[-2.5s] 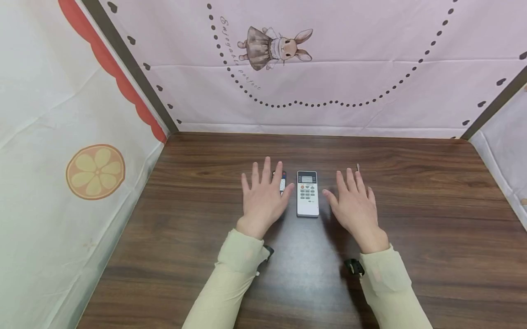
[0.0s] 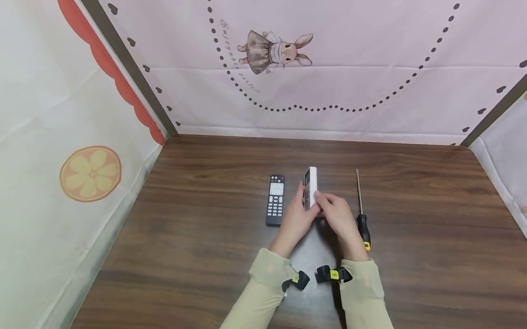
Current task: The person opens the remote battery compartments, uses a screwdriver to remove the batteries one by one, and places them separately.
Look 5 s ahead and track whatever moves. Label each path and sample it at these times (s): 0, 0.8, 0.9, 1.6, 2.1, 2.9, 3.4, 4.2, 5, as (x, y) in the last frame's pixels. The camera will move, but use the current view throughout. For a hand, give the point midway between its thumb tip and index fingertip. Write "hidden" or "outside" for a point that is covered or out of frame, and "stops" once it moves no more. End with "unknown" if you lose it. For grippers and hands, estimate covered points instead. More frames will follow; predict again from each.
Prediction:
white remote control: (310, 191) (304, 191) (302, 190) (300, 185) (307, 187) (304, 186) (303, 186) (296, 184) (295, 184)
left hand: (298, 192) (292, 191) (291, 191) (290, 188) (295, 190) (293, 189) (291, 185) (282, 184) (281, 187)
right hand: (303, 195) (296, 201) (295, 200) (293, 196) (296, 197) (296, 197) (293, 200) (297, 203) unknown

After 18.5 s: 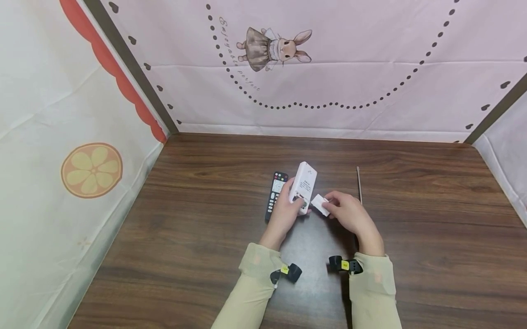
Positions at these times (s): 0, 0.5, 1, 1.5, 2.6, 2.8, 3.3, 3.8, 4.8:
white remote control: (303, 187) (303, 187) (302, 187) (303, 187) (308, 188) (306, 186) (301, 183) (294, 177) (283, 170)
screwdriver with black and yellow handle: (361, 201) (361, 201) (361, 201) (361, 201) (361, 208) (362, 209) (370, 194) (366, 191) (341, 211)
green battery: hidden hidden hidden hidden hidden hidden (301, 198) (290, 193) (281, 187)
left hand: (288, 188) (288, 188) (288, 188) (288, 188) (293, 189) (292, 188) (285, 180) (273, 173) (262, 168)
right hand: (312, 203) (316, 203) (318, 205) (319, 204) (346, 215) (349, 216) (362, 193) (359, 197) (338, 214)

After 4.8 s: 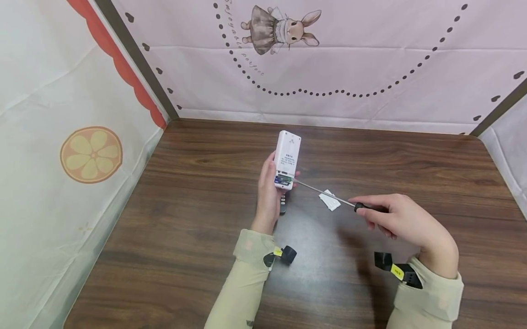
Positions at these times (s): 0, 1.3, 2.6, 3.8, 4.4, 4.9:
white remote control: (287, 160) (275, 158) (273, 156) (273, 155) (269, 157) (269, 160)
screwdriver with black and yellow handle: (349, 204) (341, 196) (342, 195) (327, 203) (313, 205) (307, 200)
left hand: (266, 158) (266, 161) (262, 159) (256, 157) stops
right hand: (343, 206) (336, 200) (339, 198) (319, 205) (312, 216) (318, 210)

